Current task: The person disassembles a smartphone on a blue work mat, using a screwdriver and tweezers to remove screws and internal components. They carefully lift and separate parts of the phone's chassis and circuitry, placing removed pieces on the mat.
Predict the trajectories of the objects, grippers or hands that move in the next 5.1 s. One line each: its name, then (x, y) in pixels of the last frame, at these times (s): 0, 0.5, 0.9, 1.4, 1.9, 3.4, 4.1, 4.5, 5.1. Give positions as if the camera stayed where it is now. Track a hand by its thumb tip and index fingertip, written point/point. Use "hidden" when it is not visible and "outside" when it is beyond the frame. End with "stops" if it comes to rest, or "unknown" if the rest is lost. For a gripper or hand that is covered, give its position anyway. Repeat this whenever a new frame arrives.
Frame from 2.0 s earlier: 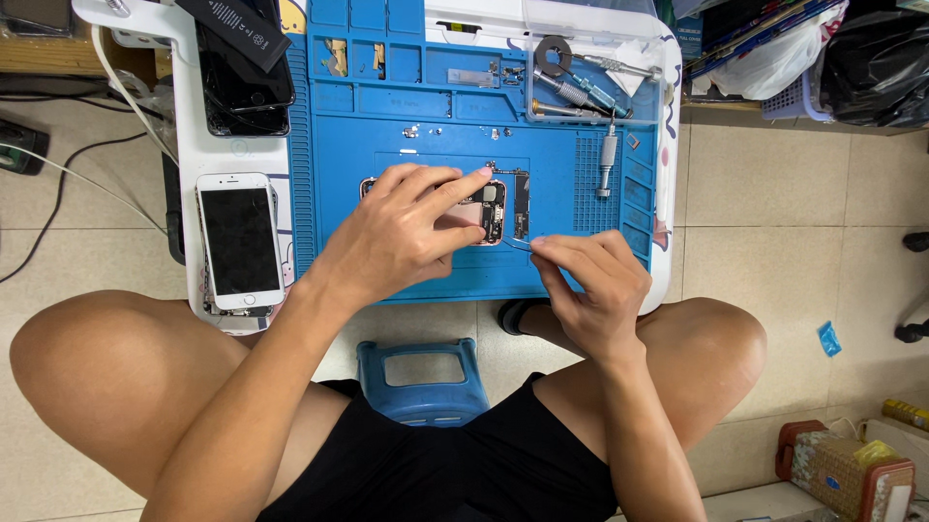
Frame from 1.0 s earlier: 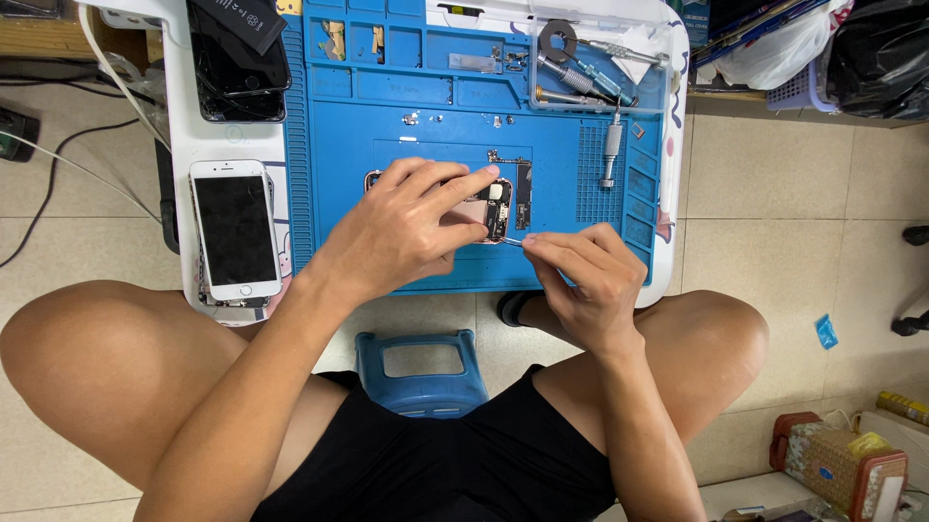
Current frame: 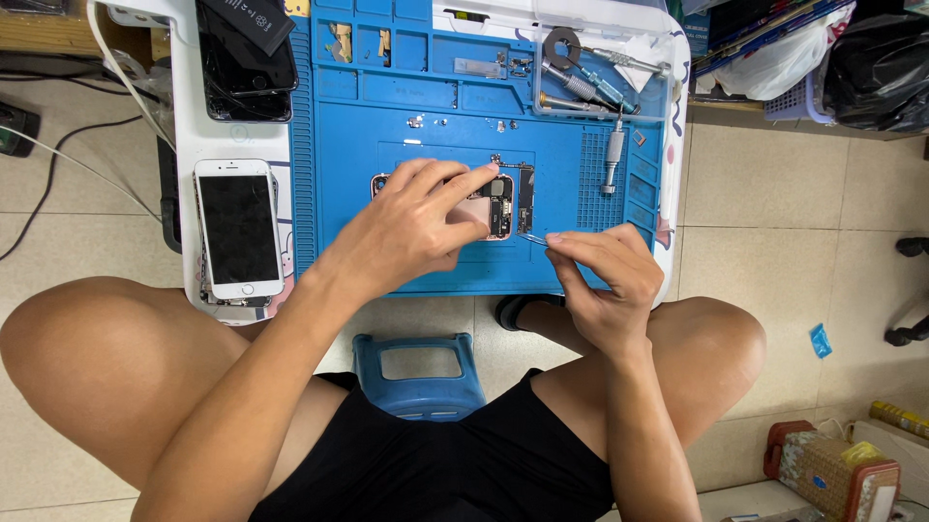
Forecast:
curved metal tweezers: (570, 249) (572, 243) (573, 243) (565, 247) (565, 250) (559, 213) (570, 219) (592, 270) (614, 251)
left hand: (453, 230)/(475, 228) (453, 236)/(476, 230) (459, 232)/(478, 222) (461, 234)/(484, 224) (460, 237)/(483, 224) (475, 186)/(484, 184) (479, 192)/(494, 189) (502, 212)/(516, 208) (495, 202)/(509, 199)
right hand: (551, 241)/(543, 246) (555, 236)/(548, 238) (553, 236)/(548, 239) (545, 241)/(539, 245) (545, 243)/(538, 247) (565, 218)/(545, 213) (536, 211)/(535, 185) (560, 255)/(553, 233) (574, 225)/(574, 225)

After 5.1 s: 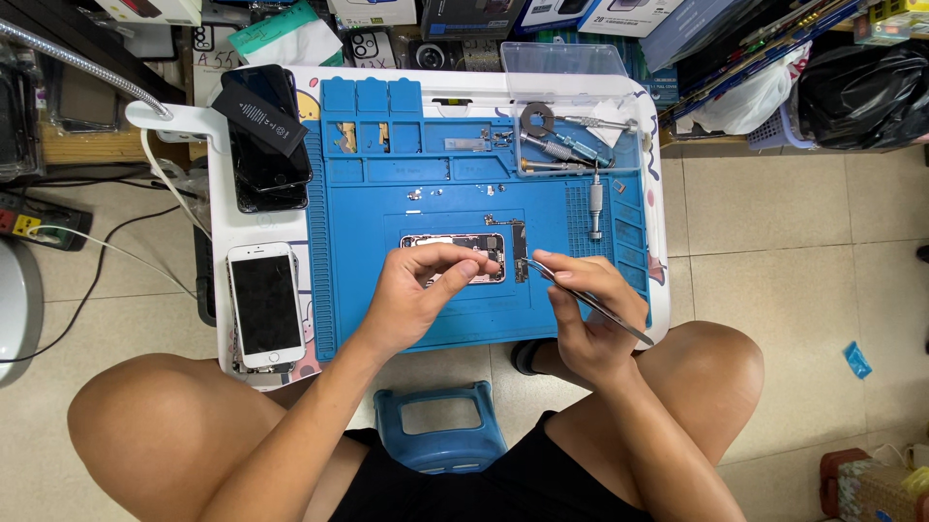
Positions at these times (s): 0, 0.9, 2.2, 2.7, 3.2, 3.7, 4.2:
curved metal tweezers: (588, 300) (555, 334) (447, 331) stops
tiny black phone component: hidden (500, 281) (409, 319) stops
left hand: (481, 265)/(494, 260) (490, 278)/(503, 272) (430, 223)/(432, 210) (441, 230)/(444, 215) stops
right hand: (550, 280)/(550, 280) (517, 295)/(513, 305) (424, 327)/(415, 323) (424, 330)/(415, 328) stops

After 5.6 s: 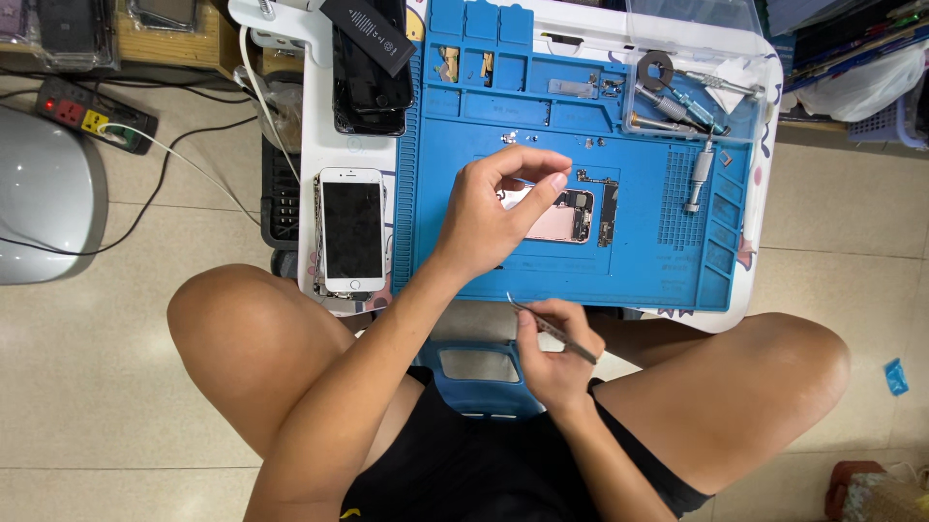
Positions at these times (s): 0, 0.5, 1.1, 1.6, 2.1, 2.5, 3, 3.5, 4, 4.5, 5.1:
curved metal tweezers: (553, 331) (501, 318) (501, 312) (501, 313) (503, 317) (507, 314) (508, 314) (551, 279) (534, 268) stops
right hand: (526, 310)/(535, 310) (489, 289)/(484, 291) (490, 284)/(485, 289) (492, 288)/(485, 292) (490, 289)/(484, 294) (495, 285)/(486, 292) (491, 286)/(485, 291) (523, 270)/(527, 263) (504, 261)/(501, 259) stops

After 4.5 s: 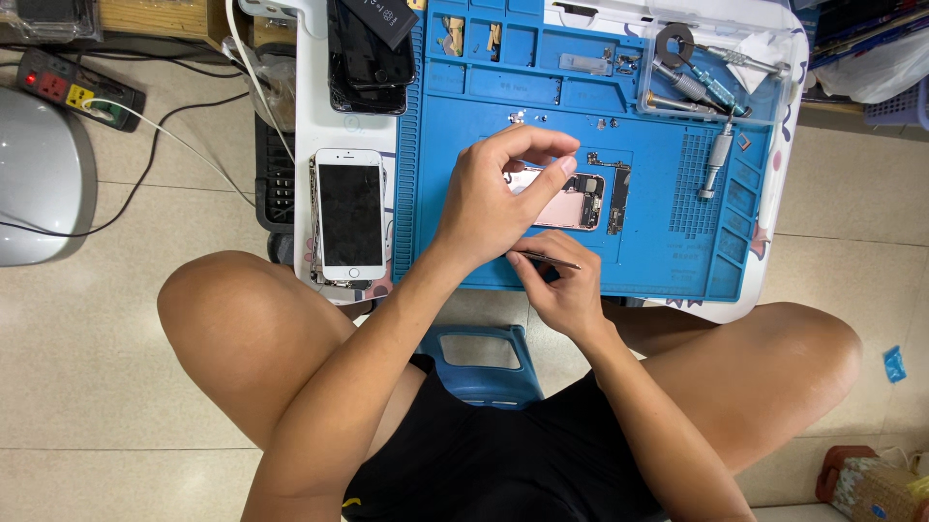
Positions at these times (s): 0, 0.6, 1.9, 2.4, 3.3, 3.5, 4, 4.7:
curved metal tweezers: (540, 258) (545, 254) (526, 297) (519, 296) (519, 298) (543, 304) (721, 233) (764, 219)
left hand: (571, 164)/(578, 150) (572, 165)/(579, 152) (576, 170)/(581, 157) (572, 168)/(578, 155) (571, 163)/(577, 150) (570, 161)/(576, 148) (577, 197)/(590, 178) (565, 231)/(582, 206)
right hand: (509, 250)/(507, 251) (511, 251)/(508, 255) (502, 280)/(495, 280) (502, 279)/(494, 281) (502, 272)/(497, 273) (513, 278)/(512, 280) (717, 220)/(708, 204) (755, 223)/(765, 205)

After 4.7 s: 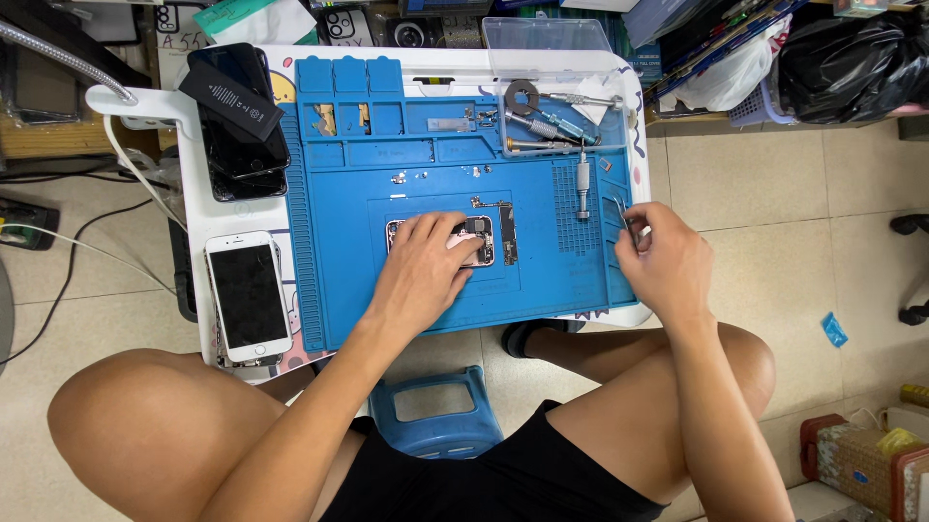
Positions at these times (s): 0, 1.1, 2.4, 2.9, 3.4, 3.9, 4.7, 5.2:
curved metal tweezers: (633, 231) hidden (562, 211) stops
silver-grey precision screwdriver: (582, 184) (567, 187) (507, 219) (504, 220) stops
right hand: (627, 235)/(629, 219) (556, 190)/(565, 178) (495, 223)/(504, 215) (489, 224)/(500, 216) (485, 228)/(497, 221) (484, 229)/(498, 225) (484, 216)/(481, 215) (502, 214)/(494, 205)

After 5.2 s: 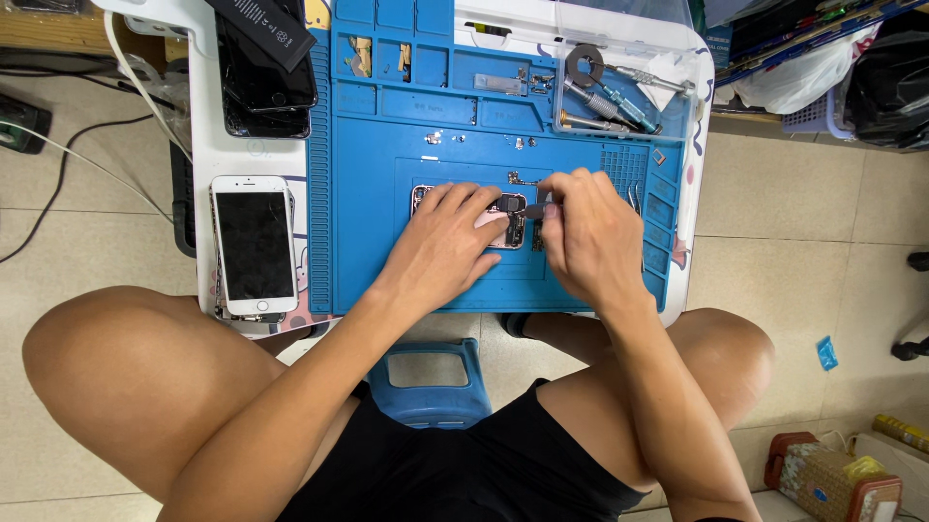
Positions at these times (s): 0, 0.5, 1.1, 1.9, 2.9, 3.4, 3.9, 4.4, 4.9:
right hand: (550, 200)/(543, 188) (545, 203)/(539, 192) (543, 204)/(538, 190) (535, 213)/(545, 210) (536, 213)/(551, 205) (540, 216)/(546, 211) (537, 215)/(545, 208) (531, 208)/(541, 197) (537, 208)/(543, 197)

